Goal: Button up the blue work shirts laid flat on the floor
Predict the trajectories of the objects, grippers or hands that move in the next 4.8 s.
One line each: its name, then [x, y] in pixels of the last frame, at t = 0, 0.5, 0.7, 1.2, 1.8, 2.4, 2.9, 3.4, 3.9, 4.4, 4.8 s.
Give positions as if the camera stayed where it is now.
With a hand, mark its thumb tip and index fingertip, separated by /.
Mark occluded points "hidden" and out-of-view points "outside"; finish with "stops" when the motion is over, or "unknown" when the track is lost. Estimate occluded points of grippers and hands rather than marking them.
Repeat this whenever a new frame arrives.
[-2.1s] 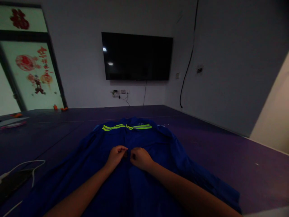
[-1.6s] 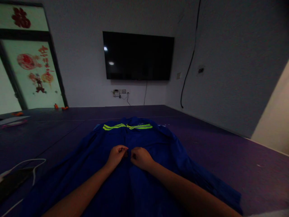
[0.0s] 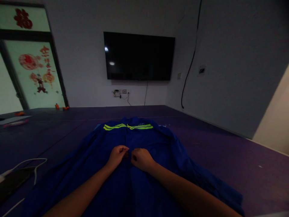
left hand: [127, 150]/[129, 150] [127, 150]/[130, 151] [128, 150]/[129, 151] [127, 150]/[129, 150] [127, 151]/[129, 150] [127, 152]/[126, 156] stops
right hand: [134, 159]/[133, 160] [133, 160]/[133, 160] [133, 160]/[133, 160] [133, 159]/[132, 160] [131, 157]/[130, 157] [131, 153]/[130, 155] [131, 152]/[130, 154] [131, 154]/[130, 155] [131, 152]/[130, 153] [132, 149]/[132, 151] [134, 151]/[132, 150]

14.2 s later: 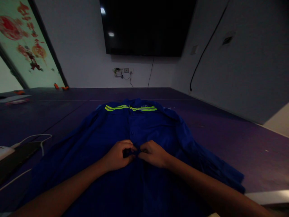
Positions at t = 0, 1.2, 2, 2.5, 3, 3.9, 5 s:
right hand: [139, 156]/[146, 159] [139, 157]/[143, 154] [140, 150]/[140, 154] stops

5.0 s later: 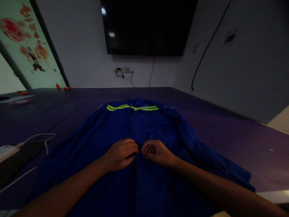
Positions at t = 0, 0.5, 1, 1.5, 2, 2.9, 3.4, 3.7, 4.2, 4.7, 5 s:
right hand: [142, 155]/[143, 154] [141, 156]/[143, 154] [141, 156]/[142, 154] [141, 156]/[142, 155] [141, 156]/[142, 155] [139, 162]/[142, 155] [140, 160]/[142, 156] [141, 159]/[142, 154] stops

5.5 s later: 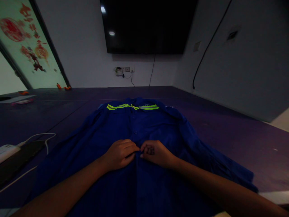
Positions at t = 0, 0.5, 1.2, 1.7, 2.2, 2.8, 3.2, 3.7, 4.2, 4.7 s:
left hand: [135, 154]/[140, 152] [135, 154]/[140, 152] [136, 154]/[139, 152] [136, 155]/[139, 153] [136, 155]/[139, 153] [135, 155]/[138, 153] [135, 154]/[138, 153] [135, 154]/[139, 153] [135, 154]/[139, 153] [138, 173]/[134, 174]
right hand: [140, 157]/[141, 154] [139, 159]/[141, 154] [139, 153]/[141, 154] [139, 155]/[141, 155] [139, 161]/[141, 155] [139, 160]/[141, 154] [140, 150]/[142, 153] [138, 157]/[141, 153] [139, 158]/[141, 154] [141, 166]/[146, 162]

